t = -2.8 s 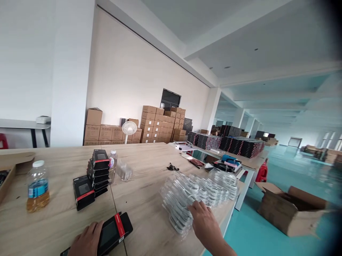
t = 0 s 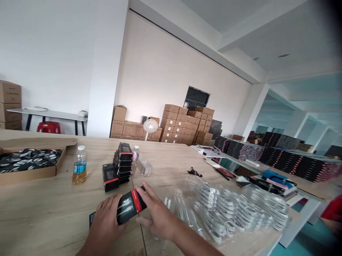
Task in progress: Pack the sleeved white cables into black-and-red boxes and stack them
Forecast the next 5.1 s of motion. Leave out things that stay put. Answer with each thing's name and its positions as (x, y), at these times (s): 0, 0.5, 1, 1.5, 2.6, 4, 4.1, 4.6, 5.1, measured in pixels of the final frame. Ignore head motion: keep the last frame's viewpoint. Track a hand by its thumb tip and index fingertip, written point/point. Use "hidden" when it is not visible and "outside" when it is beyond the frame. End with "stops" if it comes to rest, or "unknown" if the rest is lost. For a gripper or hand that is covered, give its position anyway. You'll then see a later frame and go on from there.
black-and-red box: (121, 209) (114, 208) (111, 221) (119, 222) (127, 222) outside outside outside outside
sleeved white cable: (126, 207) (118, 201) (113, 217) (112, 224) (113, 231) hidden hidden hidden hidden
left hand: (121, 217)/(123, 196) (120, 202)/(115, 188) (113, 200)/(115, 192) (115, 204)/(115, 196) (118, 211)/(122, 200) outside outside (27, 223)/(29, 205) (112, 192)/(111, 185)
right hand: (142, 216)/(138, 185) (127, 193)/(126, 185) (124, 196)/(119, 198) (125, 197)/(123, 204) (124, 204)/(125, 204) (118, 201)/(112, 202) (118, 202)/(112, 203) (117, 204)/(111, 205) (116, 206)/(111, 207)

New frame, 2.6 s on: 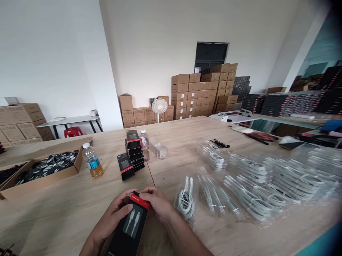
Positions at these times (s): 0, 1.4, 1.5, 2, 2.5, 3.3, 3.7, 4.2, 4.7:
black-and-red box: (130, 226) outside outside outside stops
black-and-red box: (125, 164) (125, 164) (125, 164) (125, 164) (126, 163) (110, 201) (117, 227) (112, 217) (132, 210)
sleeved white cable: (186, 198) (186, 198) (186, 198) (186, 198) (186, 198) (186, 198) (186, 198) (162, 190) (132, 212)
left hand: (132, 203)/(137, 191) outside outside (48, 225)/(49, 209) (129, 182)/(127, 175) (103, 214)/(119, 191) outside/(118, 216) (112, 230)/(123, 195) (137, 217)/(121, 196)
right hand: (138, 195)/(141, 194) (132, 192)/(129, 192) (132, 192)/(129, 193) (133, 195)/(128, 196) (133, 196)/(129, 197) (176, 210)/(156, 196) (197, 190)/(181, 186) (187, 202)/(170, 178) (147, 220)/(159, 180)

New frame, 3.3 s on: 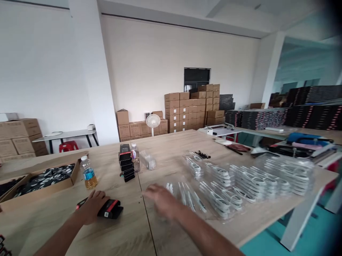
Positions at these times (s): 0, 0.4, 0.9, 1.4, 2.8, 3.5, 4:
black-and-red box: (102, 208) (105, 229) (100, 218) (117, 210) (114, 242) (114, 244) (115, 240)
sleeved white cable: (163, 193) (163, 193) (144, 194) (117, 212) (116, 236) stops
left hand: (95, 219)/(110, 199) outside/(107, 219) (102, 225)/(113, 196) (123, 214)/(111, 197) (108, 232)/(109, 228) (108, 219)/(114, 218) (108, 234)/(115, 220)
right hand: (155, 210)/(140, 198) (174, 194)/(162, 191) (163, 201)/(151, 182) (129, 212)/(140, 182) (123, 225)/(121, 220) (122, 212)/(119, 214) (125, 224)/(119, 221)

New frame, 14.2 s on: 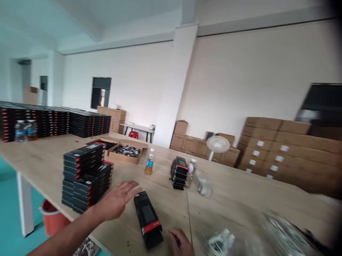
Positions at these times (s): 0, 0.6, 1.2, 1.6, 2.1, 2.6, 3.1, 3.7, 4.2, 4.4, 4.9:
black-and-red box: (148, 218) (162, 214) (163, 207) (161, 195) (170, 202) (167, 204) (164, 207) (167, 214) (166, 210) (164, 207) (162, 204)
sleeved white cable: (221, 241) (221, 241) (197, 210) (164, 189) (172, 198) (170, 201) (167, 204) (170, 209) (171, 205) (169, 203) hidden
left hand: (120, 201)/(139, 189) (165, 233)/(174, 212) (166, 217)/(173, 201) (165, 203)/(166, 188) (169, 198)/(168, 187) (167, 194)/(167, 193) (167, 198)/(167, 198) (170, 204)/(171, 197) (169, 199)/(171, 198) (166, 195)/(168, 194) (156, 221)/(164, 199)

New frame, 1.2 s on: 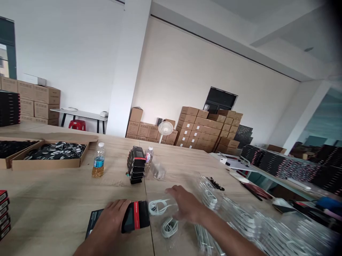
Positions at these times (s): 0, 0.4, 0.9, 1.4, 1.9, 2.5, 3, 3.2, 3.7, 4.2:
black-and-red box: (120, 219) (117, 205) (130, 208) (127, 213) (123, 219) (128, 225) (126, 221) (123, 219) (120, 211) outside
sleeved white cable: (160, 207) (121, 202) (132, 209) (129, 215) (126, 221) (131, 226) (131, 222) (128, 219) hidden hidden
left hand: (126, 229)/(134, 203) (124, 210)/(124, 190) (128, 205)/(127, 188) (126, 200)/(125, 197) (126, 206)/(126, 204) (130, 212)/(131, 199) (128, 207)/(130, 203) (125, 202)/(126, 199) (111, 241)/(122, 204) outside
right hand: (177, 217)/(166, 192) (131, 208)/(140, 181) (139, 197)/(135, 193) (138, 198)/(135, 199) (134, 203)/(131, 202) (136, 204)/(136, 207) (137, 202)/(132, 204) (134, 208)/(128, 199) (138, 198)/(131, 190) (128, 208)/(123, 205)

